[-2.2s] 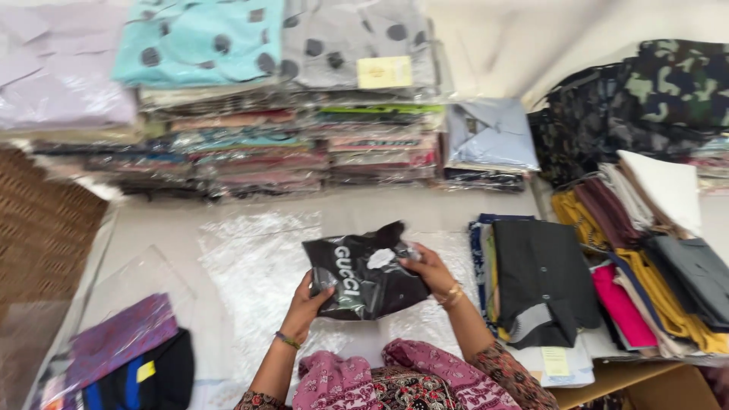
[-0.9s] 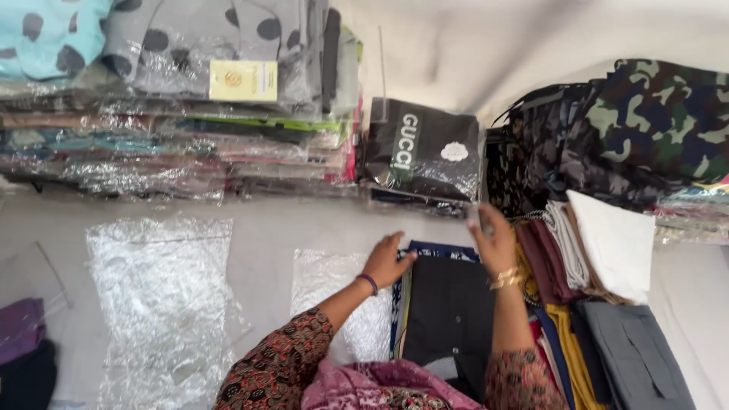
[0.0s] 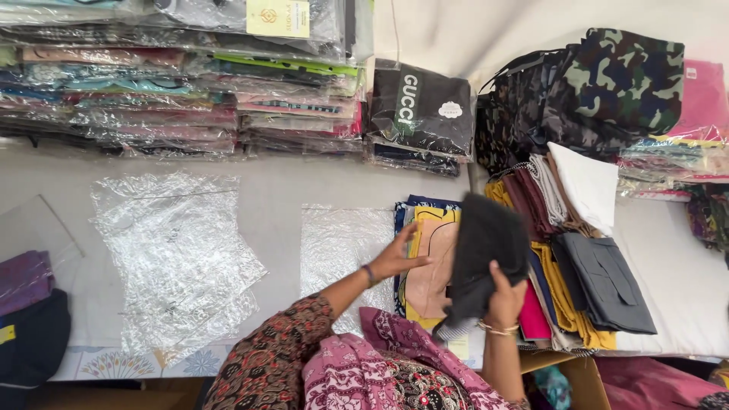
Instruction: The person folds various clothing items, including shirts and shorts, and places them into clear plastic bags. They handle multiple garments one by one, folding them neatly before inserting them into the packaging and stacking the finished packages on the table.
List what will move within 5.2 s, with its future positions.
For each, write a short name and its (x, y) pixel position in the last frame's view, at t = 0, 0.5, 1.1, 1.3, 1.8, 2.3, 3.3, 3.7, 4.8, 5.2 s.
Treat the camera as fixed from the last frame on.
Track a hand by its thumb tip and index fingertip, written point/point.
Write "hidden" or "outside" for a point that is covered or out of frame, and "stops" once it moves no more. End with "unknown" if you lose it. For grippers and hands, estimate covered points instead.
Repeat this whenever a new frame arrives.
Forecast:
black folded shirt: (487, 256) (321, 238) (326, 233) (389, 207) (413, 232) (335, 244) (303, 252) (289, 301) (262, 242) (287, 230)
clear plastic bag: (345, 251) (345, 251) (345, 251) (337, 265) (325, 270) (244, 292) (179, 263) (207, 260) (215, 242) (255, 210)
left hand: (431, 258)/(419, 223) (298, 263)/(295, 255) (308, 274)/(309, 265) (320, 245)/(320, 231) (294, 240)/(292, 235) (210, 274)/(203, 269) (204, 292)/(209, 281) (237, 260)/(242, 253) (297, 292)/(307, 272) (230, 291)/(247, 256)
right hand: (490, 262)/(502, 247) (368, 232)/(360, 230) (327, 251)/(339, 242) (374, 240)/(387, 236) (401, 261)/(411, 254) (334, 272)/(343, 261) (305, 291)/(309, 278) (321, 336)/(309, 321) (295, 285)/(299, 267) (298, 272)/(296, 262)

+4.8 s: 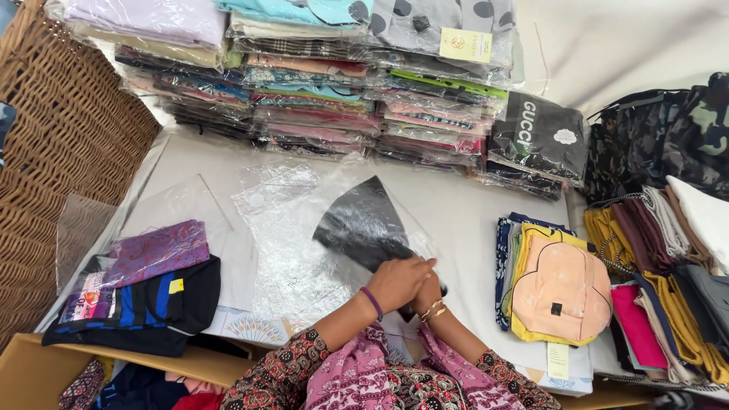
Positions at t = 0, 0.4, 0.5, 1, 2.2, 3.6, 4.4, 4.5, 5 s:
black folded shirt: (370, 233) (398, 224) (393, 224) (365, 235) (405, 263) (639, 107) (547, 128) stops
clear plastic bag: (364, 222) (387, 201) (394, 217) (363, 240) (407, 262) (646, 107) (555, 130) stops
stack of clear plastic bags: (290, 245) (290, 245) (290, 245) (290, 245) (290, 245) (290, 245) (290, 245) (290, 245) (296, 223)
left hand: (427, 277)/(434, 261) (362, 269)/(361, 244) (382, 293)/(388, 268) (352, 311)/(349, 301) (360, 225)/(367, 225) (397, 235)/(395, 228) (382, 261)/(374, 248) (361, 257)/(344, 244) (315, 255)/(309, 250)
right hand: (399, 277)/(402, 261) (406, 264)/(404, 255) (400, 263)/(403, 248) (379, 284)/(374, 256) (451, 242)/(452, 245) (676, 90)/(694, 92) (587, 111)/(649, 112) (595, 108)/(662, 103) (534, 232)/(552, 215)

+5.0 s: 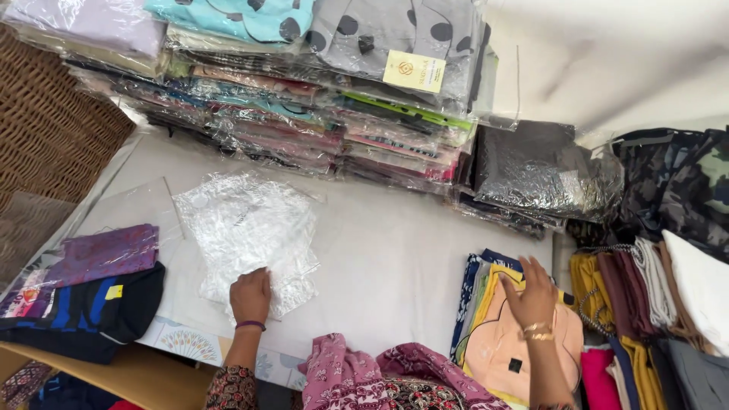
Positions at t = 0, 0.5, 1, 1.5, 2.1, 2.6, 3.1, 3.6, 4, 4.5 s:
peach folded garment: (518, 347) (518, 347) (522, 334) (415, 300) (345, 276) (296, 264) (354, 279) (365, 268) (366, 281) (361, 284)
clear plastic bag: (120, 225) (120, 225) (120, 225) (120, 225) (120, 225) (120, 225) (120, 225) (120, 225) (120, 225) (97, 239)
stack of clear plastic bags: (251, 241) (232, 247) stops
left hand: (271, 275)/(268, 268) (301, 276)/(288, 252) (310, 285)/(307, 263) (333, 266)/(373, 275) (281, 251)/(322, 253) (305, 258)/(308, 233) (339, 284)/(316, 264) (371, 311)/(365, 278) (176, 256)/(143, 242) (160, 248)/(139, 235)
right hand: (500, 275)/(524, 258) (478, 314)/(504, 306) (505, 310)/(508, 307) (403, 331)/(409, 312) (403, 274)/(383, 266) (401, 271)/(392, 262) (381, 278)/(397, 265) (355, 278)/(367, 285) (359, 284)/(373, 281) (353, 284)/(369, 282)

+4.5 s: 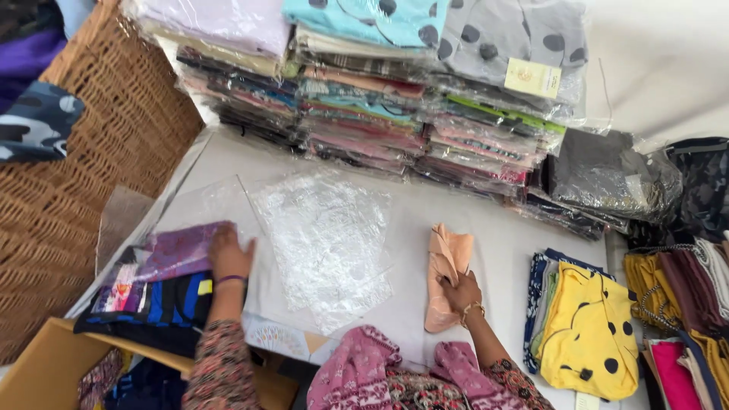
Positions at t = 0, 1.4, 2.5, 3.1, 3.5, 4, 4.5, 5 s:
peach folded garment: (449, 277) (451, 289) (428, 302) (422, 286) (411, 273) (402, 277) (417, 277) (423, 274)
clear plastic bag: (194, 225) (360, 229) (385, 243) (391, 249) (384, 244) (386, 243) (401, 242) (396, 243)
left hand: (249, 237)/(228, 223) (373, 282)/(378, 266) (382, 293)/(415, 268) (405, 302)/(431, 279) (400, 304)/(423, 278) (405, 312)/(402, 285) (398, 315)/(406, 290) (406, 316)/(415, 290)
right hand: (437, 277)/(449, 276) (453, 315)/(458, 303) (430, 323)/(431, 314) (422, 302)/(423, 289) (423, 297)/(418, 280) (423, 291)/(422, 279) (430, 291)/(440, 273) (412, 295)/(413, 280)

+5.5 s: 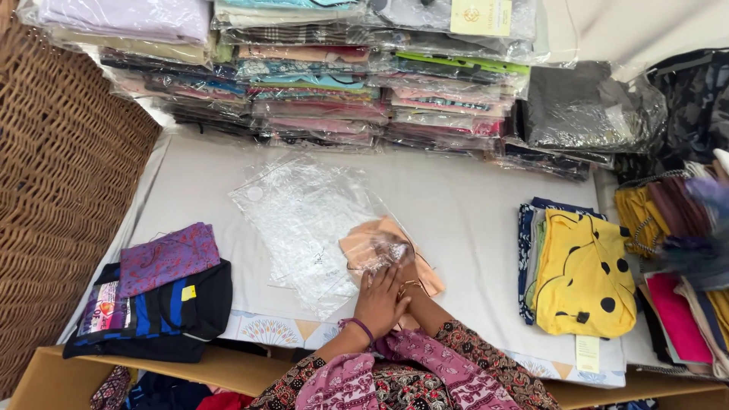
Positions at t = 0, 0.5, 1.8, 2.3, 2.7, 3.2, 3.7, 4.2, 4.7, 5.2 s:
peach folded garment: (388, 260) (390, 257) (346, 224) (348, 227) (358, 204) (345, 208) (390, 239) (393, 193) (389, 221) (389, 220)
clear plastic bag: (355, 233) (355, 231) (340, 218) (343, 223) (355, 220) (344, 221) (391, 229) (392, 200) (388, 227) (389, 223)
left hand: (406, 298)/(397, 266) (407, 296)/(397, 265) (355, 276)/(343, 253) (338, 266)/(334, 270) (313, 214)/(302, 197) (306, 226)/(271, 178) (355, 224)/(361, 223) (361, 234)/(384, 214) (360, 276)/(370, 264) (355, 248)/(348, 236)
right hand: (377, 290)/(366, 265) (395, 295)/(392, 267) (359, 262)/(350, 251) (403, 241)/(401, 237) (409, 183)/(416, 167) (415, 164)/(421, 154) (432, 230)/(451, 180) (432, 223)/(426, 205) (425, 265)/(418, 256) (421, 249)/(432, 237)

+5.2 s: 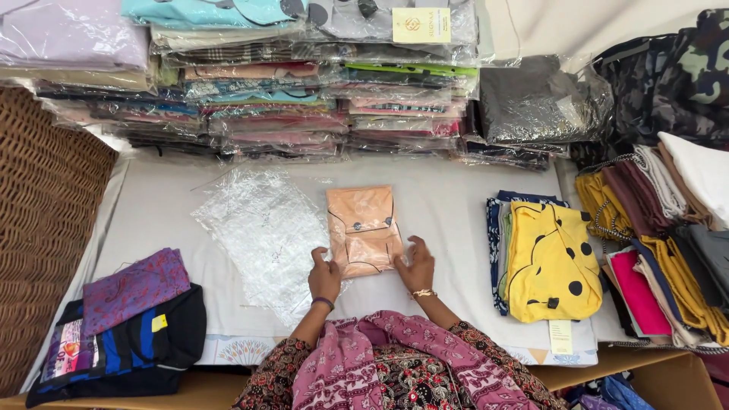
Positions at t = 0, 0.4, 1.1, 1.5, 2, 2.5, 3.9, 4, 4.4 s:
peach folded garment: (363, 230) (366, 239) (388, 274) (521, 158) (536, 103) (530, 96) stops
clear plastic bag: (363, 233) (366, 239) (388, 274) (521, 158) (536, 103) (530, 96) stops
stack of clear plastic bags: (260, 239) (260, 239) (260, 239) (260, 239) (260, 239) (260, 239) (325, 259) (326, 253) (323, 260)
left hand: (332, 261)/(324, 251) (329, 250)/(319, 230) (363, 244)/(359, 258) (357, 248)/(358, 251) (358, 250)/(360, 251) (359, 250)/(361, 250) (320, 293)/(302, 266) (305, 277)/(290, 265) (287, 247)/(270, 246)
right hand: (397, 256)/(406, 243) (395, 259)/(388, 249) (418, 258)/(416, 255) (576, 159)/(566, 155) (553, 135)/(548, 133) (539, 142)/(519, 160) (359, 258)/(366, 245) (360, 260)/(368, 255) (338, 247)/(349, 232)

